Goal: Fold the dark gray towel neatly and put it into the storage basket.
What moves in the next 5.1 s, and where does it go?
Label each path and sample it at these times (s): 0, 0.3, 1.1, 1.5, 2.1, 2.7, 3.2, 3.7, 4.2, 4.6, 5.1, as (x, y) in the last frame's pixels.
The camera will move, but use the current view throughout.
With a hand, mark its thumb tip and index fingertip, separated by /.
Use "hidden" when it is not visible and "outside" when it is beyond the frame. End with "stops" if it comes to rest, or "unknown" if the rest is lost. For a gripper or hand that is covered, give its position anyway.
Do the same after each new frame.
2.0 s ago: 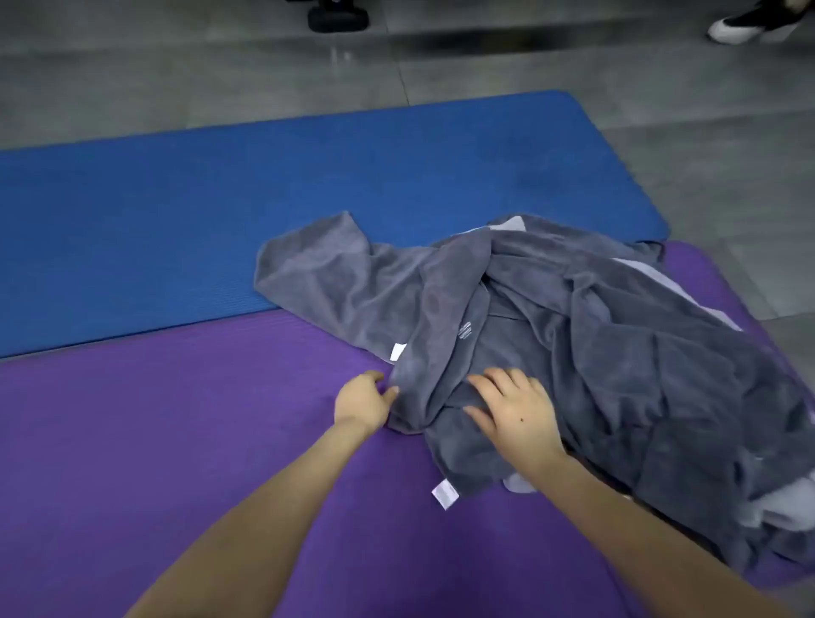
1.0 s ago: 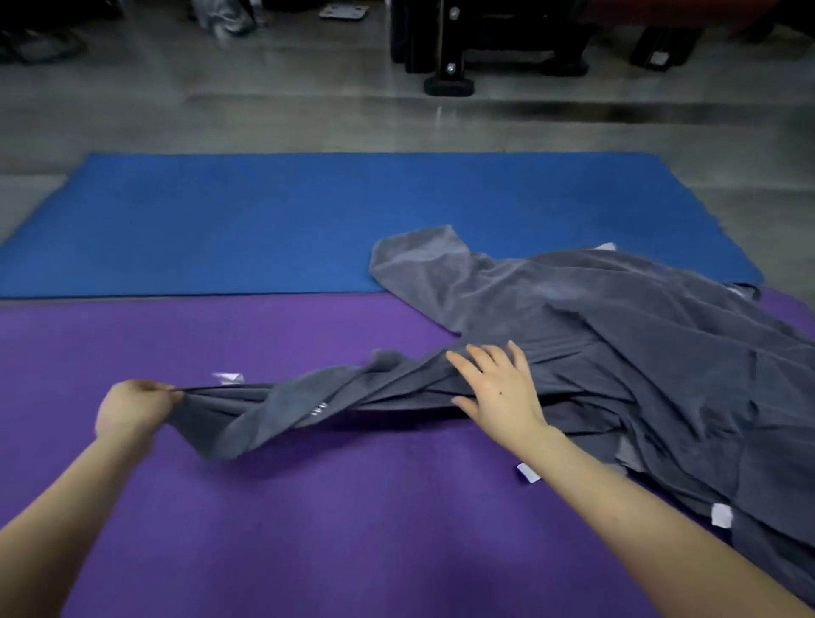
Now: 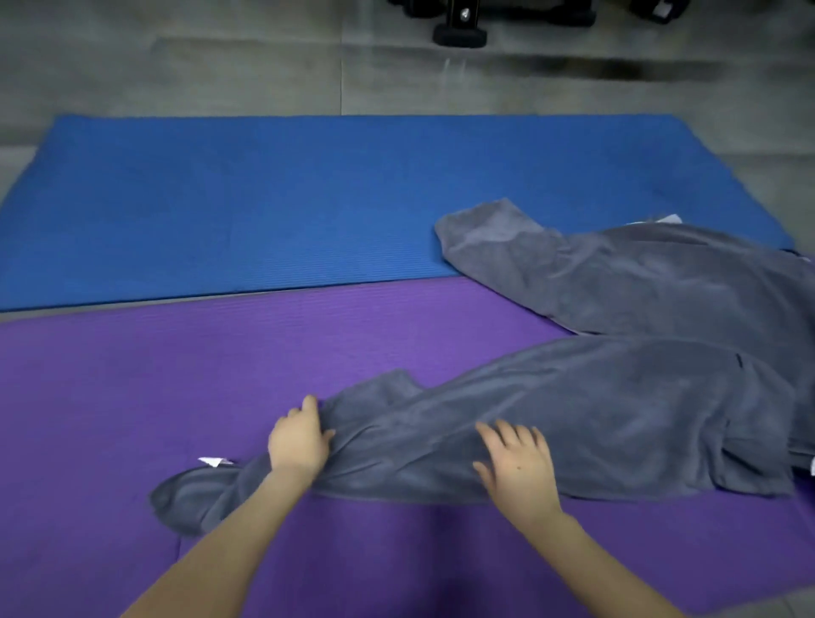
dark gray towel with white logo: (497, 427) (482, 450) (410, 483) (357, 239) (296, 468) (298, 481) (304, 503) (307, 501) (306, 513) (316, 528) (342, 471)
left hand: (332, 431)/(314, 410) (306, 453)/(293, 454) (205, 383)/(197, 374) outside (130, 534)/(146, 516) (200, 595)/(216, 506) (305, 494)/(313, 460) outside/(329, 597) outside outside (181, 366)/(170, 371)
right hand: (477, 486)/(484, 435) (477, 510)/(476, 487) (492, 399)/(489, 390) (502, 211)/(501, 196) (447, 470)/(450, 468) (458, 582)/(474, 578) (509, 517)/(519, 494) (550, 609)/(539, 548) (565, 544)/(560, 544) (565, 536)/(566, 512) (536, 331)/(531, 325)

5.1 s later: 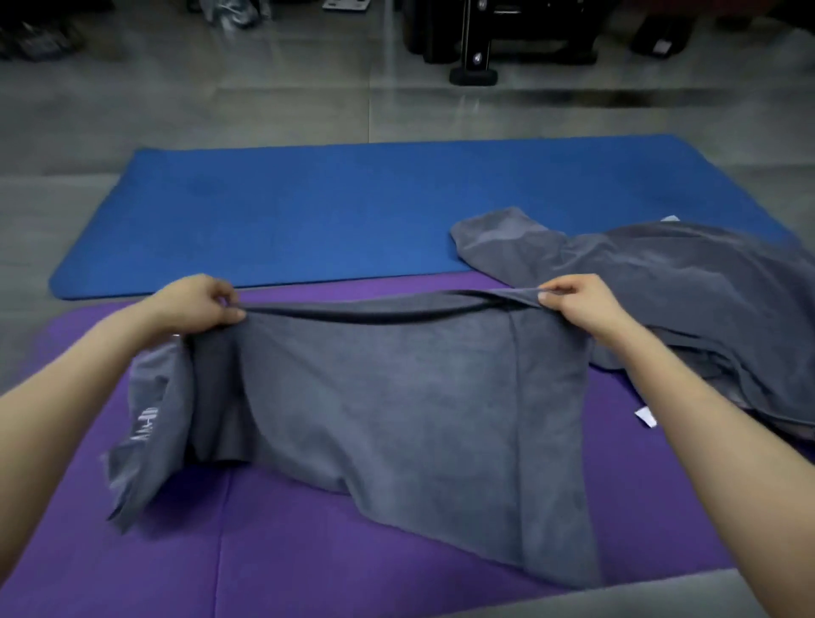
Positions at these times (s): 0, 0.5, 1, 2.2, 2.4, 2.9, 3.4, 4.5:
dark gray towel with white logo: (369, 408) (353, 374) (367, 391) (302, 371) (321, 369) (336, 374) (313, 420) (317, 405)
left hand: (245, 313)/(236, 317) (339, 353)/(330, 354) (359, 488)/(372, 473) (120, 269)/(113, 250) (129, 303)/(112, 282) (131, 370)/(132, 372) (3, 547)/outside (123, 350)/(129, 328)
right hand: (536, 295)/(532, 292) (494, 376)/(500, 369) (572, 498)/(561, 482) (250, 263)/(253, 264) (256, 288)/(264, 273) (266, 399)/(273, 404) (238, 486)/(240, 488) (308, 327)/(310, 306)

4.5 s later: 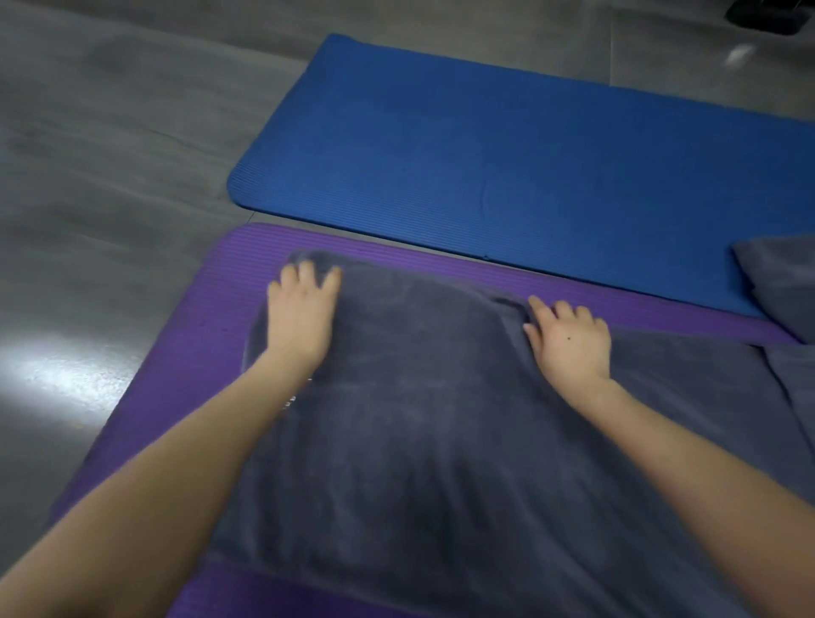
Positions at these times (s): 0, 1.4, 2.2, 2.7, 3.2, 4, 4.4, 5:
dark gray towel with white logo: (548, 465) (589, 505) (571, 473) (545, 456) (524, 441) (530, 442) (522, 445) (535, 451)
left hand: (313, 303)/(321, 275) (689, 515)/(617, 427) (501, 433)/(497, 394) (259, 378)/(251, 355) (279, 291)/(268, 297) (278, 255)/(253, 232) (215, 448)/(182, 433) (151, 474)/(141, 473)
right hand: (532, 337)/(542, 309) outside (627, 435)/(615, 425) (408, 429)/(406, 388) (414, 429)/(416, 392) (415, 432)/(416, 391) (415, 432)/(419, 396) (380, 599)/(390, 537)

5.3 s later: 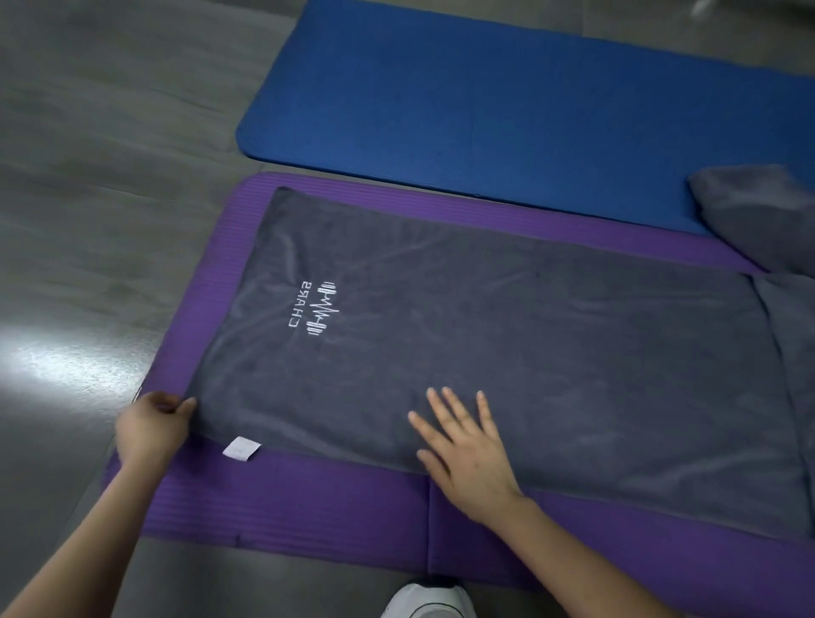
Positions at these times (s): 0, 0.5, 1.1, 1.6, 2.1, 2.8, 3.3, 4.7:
dark gray towel with white logo: (522, 357) (522, 358) (456, 339) (439, 333) (565, 362) (810, 381) (738, 393) (696, 392)
left hand: (193, 400)/(184, 411) (225, 375)/(223, 379) (283, 356)/(280, 357) (264, 362)/(256, 360) (457, 360)/(449, 355) outside outside (532, 489)/(543, 483)
right hand: (424, 443)/(418, 413) (395, 357)/(401, 338) (287, 233)/(261, 205) (313, 198)/(312, 208) (510, 208)/(509, 210) outside outside outside

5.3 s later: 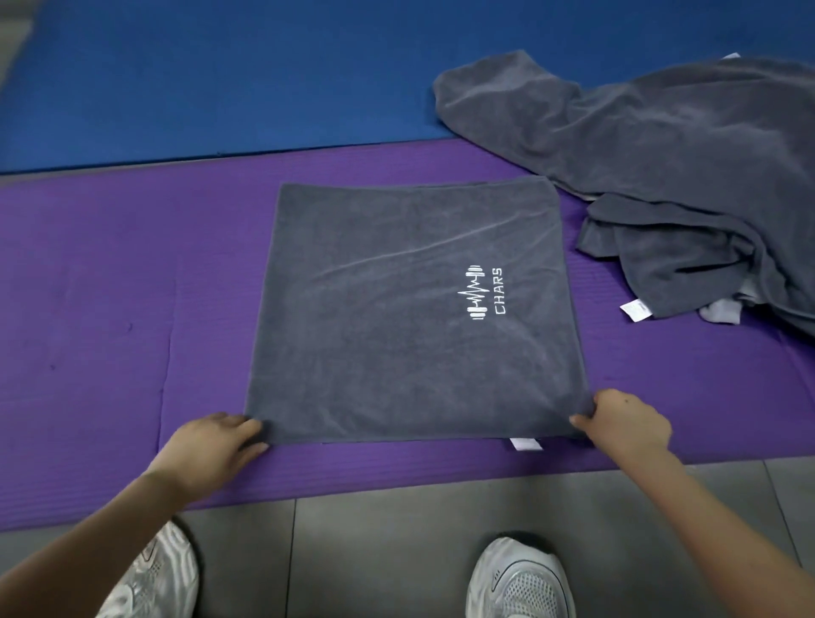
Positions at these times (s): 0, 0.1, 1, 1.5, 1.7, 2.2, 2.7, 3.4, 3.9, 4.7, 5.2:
dark gray towel with white logo: (418, 308) (417, 309) (407, 296) (406, 291) (406, 301) (373, 308) (348, 314) (352, 317) (367, 306) (416, 327) (413, 306)
left hand: (266, 451)/(246, 446) (278, 405)/(246, 428) (362, 186)/(355, 186) (409, 217)/(404, 198) (455, 275)/(448, 256) (336, 310)/(348, 323) (302, 354)/(320, 382) (329, 394)/(330, 395) (278, 370)/(261, 372) (298, 293)/(293, 289) (268, 245)/(265, 241)
right hand: (574, 413)/(601, 411) (569, 389)/(599, 373) (505, 204)/(509, 192) (553, 238)/(571, 221) (555, 320)/(578, 309) (425, 272)/(437, 224) (334, 279)/(326, 274) (312, 208)/(315, 190) (419, 191)/(439, 187) (510, 298)/(525, 272) (547, 249)/(553, 235)

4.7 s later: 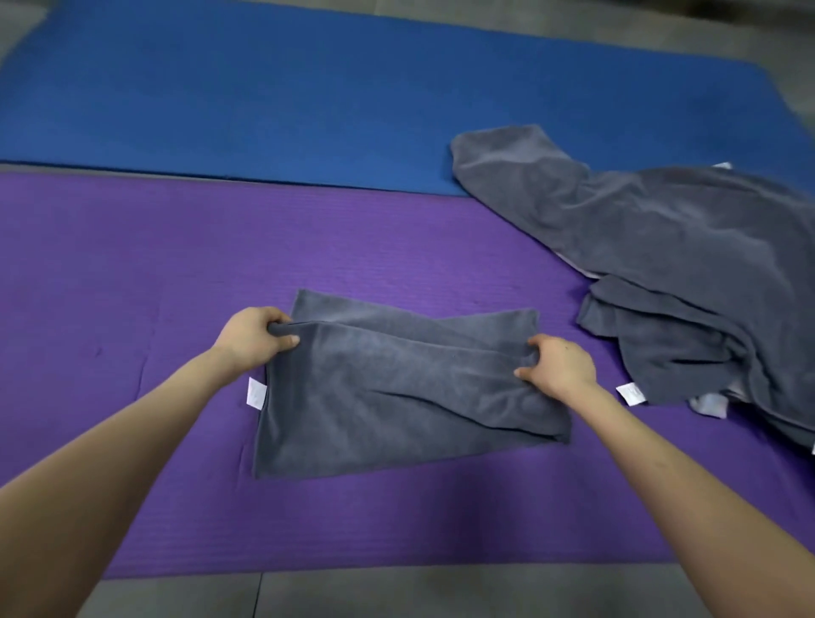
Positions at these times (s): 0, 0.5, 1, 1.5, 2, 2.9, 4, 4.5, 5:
dark gray towel with white logo: (414, 385) (419, 370) (423, 106) (392, 401) (392, 366) (389, 368) (388, 352) (390, 347) (409, 387)
left hand: (296, 337)/(292, 333) (276, 290)/(274, 285) outside (147, 473)/(169, 452) (245, 323)/(247, 318) (297, 286)/(279, 273) (258, 291)/(245, 271) (241, 432)/(264, 408) (260, 355)/(261, 350)
right hand: (512, 367)/(528, 341) (561, 332)/(569, 320) (749, 30)/outside (630, 491)/(597, 449) (520, 312)/(510, 299) (465, 288)/(474, 281) (510, 288)/(521, 264) (527, 413)/(501, 393) (542, 378)/(539, 370)

